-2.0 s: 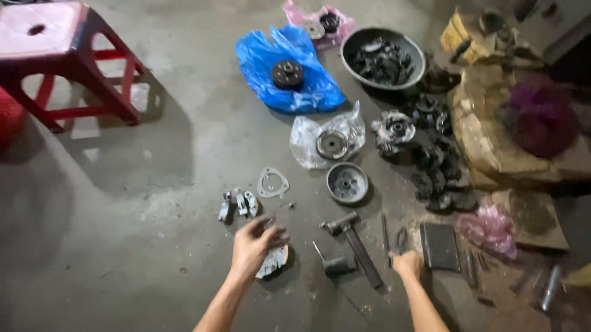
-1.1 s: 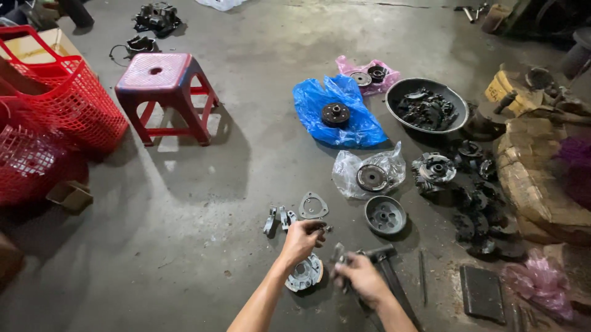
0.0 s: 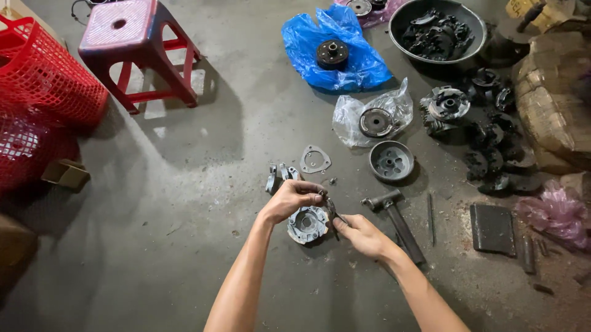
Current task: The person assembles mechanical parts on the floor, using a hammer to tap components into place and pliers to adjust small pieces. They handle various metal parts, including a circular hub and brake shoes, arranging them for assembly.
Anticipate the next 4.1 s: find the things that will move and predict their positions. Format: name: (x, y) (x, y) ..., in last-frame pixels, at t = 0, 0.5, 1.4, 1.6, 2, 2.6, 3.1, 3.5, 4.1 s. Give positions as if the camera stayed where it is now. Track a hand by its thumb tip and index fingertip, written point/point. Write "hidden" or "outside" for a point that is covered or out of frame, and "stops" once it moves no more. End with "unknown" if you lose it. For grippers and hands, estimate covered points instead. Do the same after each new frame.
metal pliers: (332, 210) (341, 209) (333, 212) (338, 213) (340, 216) (339, 218) (357, 194) (330, 210) (338, 217)
left hand: (322, 198)/(324, 189) (320, 188)/(322, 179) (326, 207)/(326, 197) (330, 210)/(329, 203) (330, 214)/(331, 206) (322, 200)/(326, 191) (305, 184)/(309, 177) (311, 190)/(314, 184) (328, 211)/(331, 203)
right hand: (334, 221)/(334, 236) (339, 216)/(347, 237) (334, 220)/(345, 238) (342, 223)/(354, 239) (342, 226)/(353, 241) (338, 225)/(341, 240) (343, 210)/(345, 199) (329, 218)/(325, 234) (341, 224)/(349, 245)

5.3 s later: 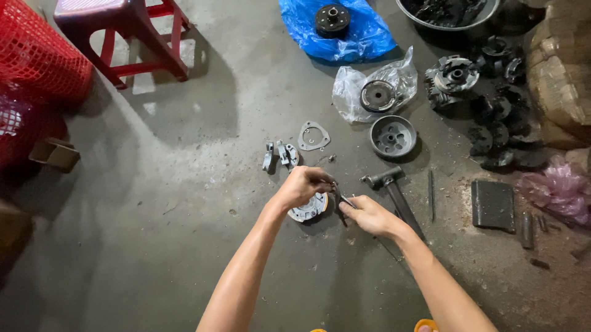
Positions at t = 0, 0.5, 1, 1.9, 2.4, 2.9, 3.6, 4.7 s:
left hand: (329, 190)/(335, 183) (328, 194)/(330, 185) (326, 193)/(330, 185) (334, 185)/(342, 172) (332, 189)/(342, 176) (331, 188)/(342, 175) (330, 174)/(342, 169) (319, 168)/(322, 162)
right hand: (341, 206)/(350, 224) (335, 211)/(341, 228) (334, 209)/(343, 226) (345, 202)/(343, 210) (344, 201)/(344, 214) (344, 202)/(344, 215) (344, 199)/(341, 208) (341, 203)/(337, 213)

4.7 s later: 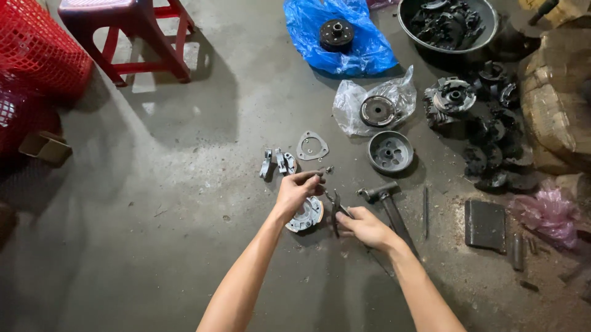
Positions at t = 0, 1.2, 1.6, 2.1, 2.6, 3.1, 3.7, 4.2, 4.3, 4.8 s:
metal pliers: (337, 207) (336, 212) (335, 215) (336, 216) (347, 214) (373, 196) (373, 187) (373, 173) (371, 172) (362, 177)
small metal spring: (324, 191) (328, 199) (327, 203) (327, 202) (340, 201) (338, 219) (336, 238) stops
small metal spring: (329, 169) (329, 169) (329, 169) (329, 169) (329, 169) (329, 169) (331, 170) (351, 180) (351, 183) (321, 169)
left hand: (317, 179)/(320, 173) (330, 209)/(332, 199) (328, 211)/(331, 201) (328, 211)/(330, 199) (341, 205)/(339, 196) (334, 231)/(336, 230) (331, 180)/(327, 175) (346, 188)/(345, 182) (350, 187)/(346, 186) (326, 176)/(323, 165)
right hand: (336, 214)/(332, 224) (331, 226)/(342, 238) (331, 222)/(339, 236) (330, 221)/(338, 235) (341, 221)/(346, 227) (368, 203)/(365, 211) (369, 191)/(362, 196) (355, 179)/(356, 184) (352, 180)/(354, 183) (353, 186)/(349, 201)

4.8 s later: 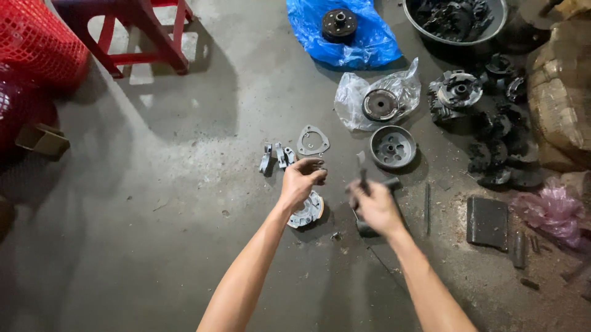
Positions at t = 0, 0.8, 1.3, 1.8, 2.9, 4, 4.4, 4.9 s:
metal pliers: (363, 175) (335, 198) (337, 201) (338, 201) (342, 205) (343, 194) (339, 199) (341, 202)
small metal spring: (320, 166) (327, 180) (329, 189) (331, 189) (338, 190) (329, 175) (335, 181) (336, 189)
left hand: (326, 174)/(322, 162) (329, 190)/(328, 179) (327, 193)/(331, 187) (328, 195)/(332, 187) (334, 193)/(341, 192) (322, 174)/(321, 166) (332, 186)/(332, 175) (328, 192)/(338, 190)
right hand: (353, 185)/(349, 199) (337, 207)/(346, 224) (339, 212)/(348, 226) (340, 212)/(348, 226) (335, 221)/(339, 233) (335, 203)/(333, 222) (338, 209)/(343, 226) (340, 212)/(345, 229)

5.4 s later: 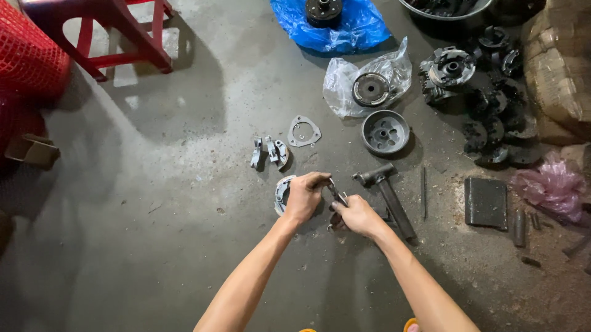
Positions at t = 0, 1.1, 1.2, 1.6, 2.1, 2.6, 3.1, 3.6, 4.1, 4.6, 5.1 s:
metal pliers: (336, 193) (341, 186) (341, 187) (342, 183) (331, 192) (330, 192) (335, 183) (325, 188) (326, 190) (329, 192) (332, 193)
small metal spring: (329, 179) (311, 159) (311, 159) (312, 161) (312, 162) (313, 164) (313, 169) (315, 172) (319, 178) (321, 179) (325, 181)
left hand: (324, 182)/(332, 180) (310, 170)/(310, 163) (310, 170)/(310, 163) (307, 165)/(309, 162) (305, 167)/(308, 164) (306, 168)/(308, 166) (308, 170)/(309, 167) (310, 173)/(309, 166) (318, 182)/(323, 178) (317, 185)/(325, 181) (322, 184)/(328, 181)
right hand: (331, 207)/(335, 222) (331, 198)/(333, 206) (334, 199)/(337, 203) (336, 194)/(335, 201) (326, 198)/(321, 212) (325, 201)/(325, 217) (334, 199)/(337, 208) (329, 201)/(334, 217) (331, 201)/(338, 217) (332, 204)/(338, 217) (335, 207)/(339, 219)

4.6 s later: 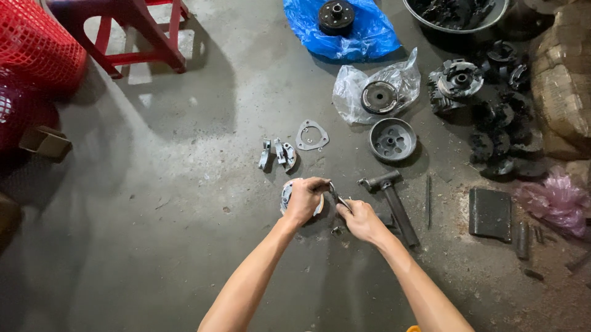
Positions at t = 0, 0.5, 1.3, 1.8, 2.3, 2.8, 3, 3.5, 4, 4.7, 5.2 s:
left hand: (324, 189)/(332, 185) (329, 188)/(335, 185) (340, 185)/(342, 187) stops

